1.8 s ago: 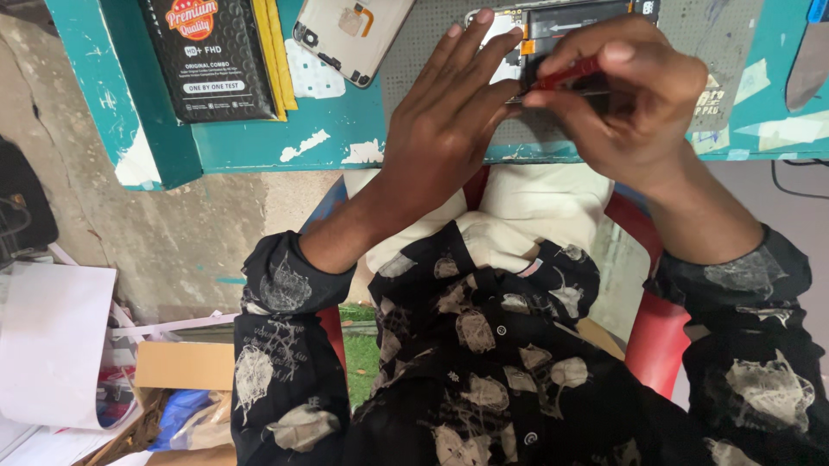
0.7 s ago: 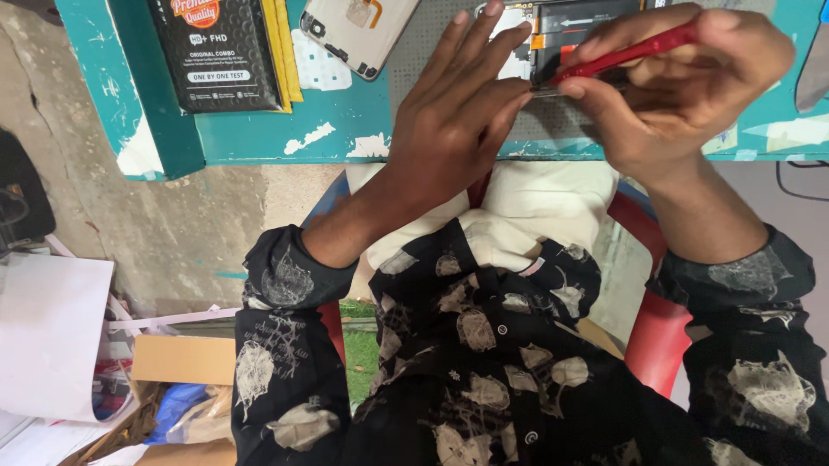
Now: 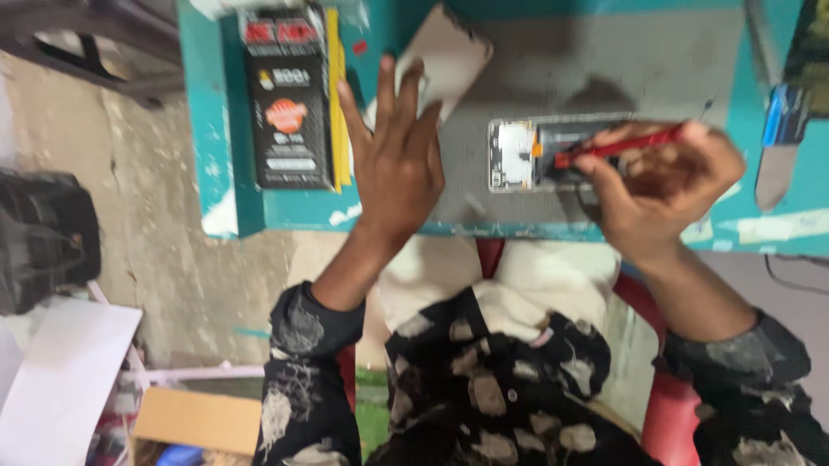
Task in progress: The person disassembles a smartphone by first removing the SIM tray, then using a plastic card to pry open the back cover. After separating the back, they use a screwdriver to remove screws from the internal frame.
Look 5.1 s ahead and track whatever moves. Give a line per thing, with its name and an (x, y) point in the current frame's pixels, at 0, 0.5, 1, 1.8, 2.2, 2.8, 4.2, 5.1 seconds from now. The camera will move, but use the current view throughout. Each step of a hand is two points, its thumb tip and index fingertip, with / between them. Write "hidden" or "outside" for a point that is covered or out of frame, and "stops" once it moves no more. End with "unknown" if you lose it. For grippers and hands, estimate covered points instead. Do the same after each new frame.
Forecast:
red pry tool: (624, 145) (624, 148) (626, 142) (642, 152) (643, 149) (635, 144) (604, 96) (590, 113)
left hand: (430, 122)/(433, 104) (427, 139)/(436, 111) (442, 230)/(460, 212) (567, 343)/(594, 314) (694, 388)/(745, 357) (621, 363)/(649, 310) (517, 191)/(499, 119) (519, 188)/(505, 129)
right hand: (587, 160)/(685, 129) (585, 170)/(676, 134) (589, 161)/(685, 127) (597, 167)/(702, 143) (601, 165)/(704, 133) (588, 158)/(691, 129) (579, 120)/(643, 68) (567, 139)/(622, 87)

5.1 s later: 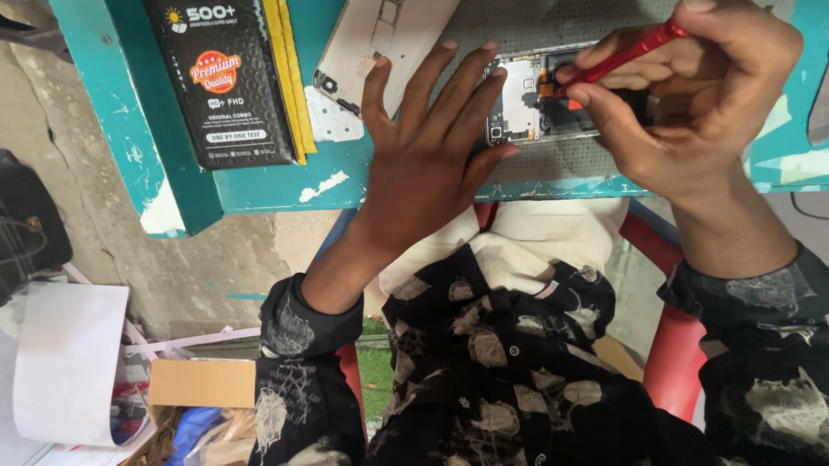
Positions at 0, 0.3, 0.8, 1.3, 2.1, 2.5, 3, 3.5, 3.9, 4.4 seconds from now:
red pry tool: (622, 57) (618, 60) (591, 97) (591, 92) (587, 91) (585, 82) (605, 51) (584, 92) (560, 116) (547, 132)
left hand: (516, 151)/(497, 75) (515, 152)/(496, 76) (514, 151)/(496, 76) (508, 152)/(495, 75) (508, 153)/(489, 84) (507, 145)/(495, 89) (516, 137)/(515, 91) (508, 160)/(494, 96) (519, 156)/(503, 86) (519, 152)/(505, 84)
right hand: (582, 90)/(682, 21) (578, 93)/(671, 26) (578, 103)/(615, 78) (580, 97)/(626, 67) (569, 98)/(619, 64) (560, 103)/(622, 62) (576, 80)/(670, 18) (552, 114)/(625, 65) (537, 135)/(597, 90) (529, 143)/(561, 109)

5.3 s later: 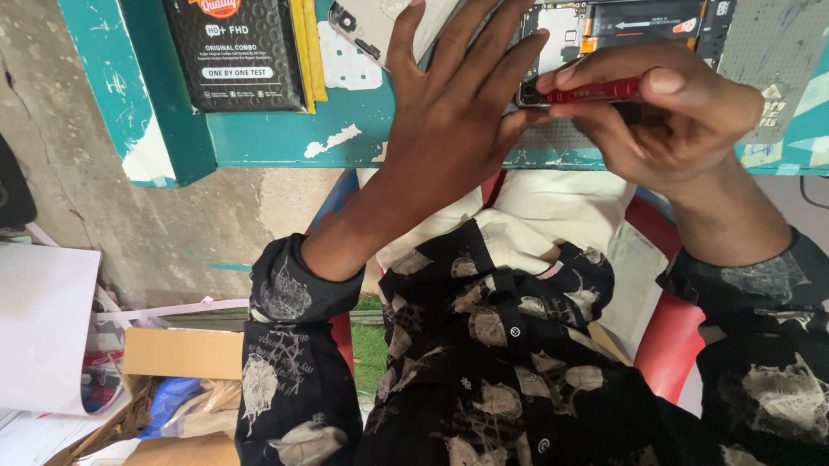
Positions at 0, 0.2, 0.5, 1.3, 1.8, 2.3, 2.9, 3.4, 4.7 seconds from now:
red pry tool: (596, 91) (592, 92) (568, 111) (573, 94) (595, 87) (587, 100) (594, 77) (589, 83) (572, 98)
left hand: (544, 115)/(539, 36) (540, 112)/(538, 36) (531, 117)/(538, 39) (543, 133)/(536, 37) (544, 139)/(536, 37) (541, 127)/(540, 41) (539, 137)/(537, 52) (524, 118)/(525, 88) (514, 105)/(514, 110)
right hand: (563, 108)/(635, 65) (561, 107)/(625, 67) (533, 129)/(578, 109) (547, 106)/(623, 75) (554, 101)/(656, 76) (551, 106)/(630, 81) (562, 90)/(655, 52) (562, 106)/(651, 67) (541, 99)/(621, 75)

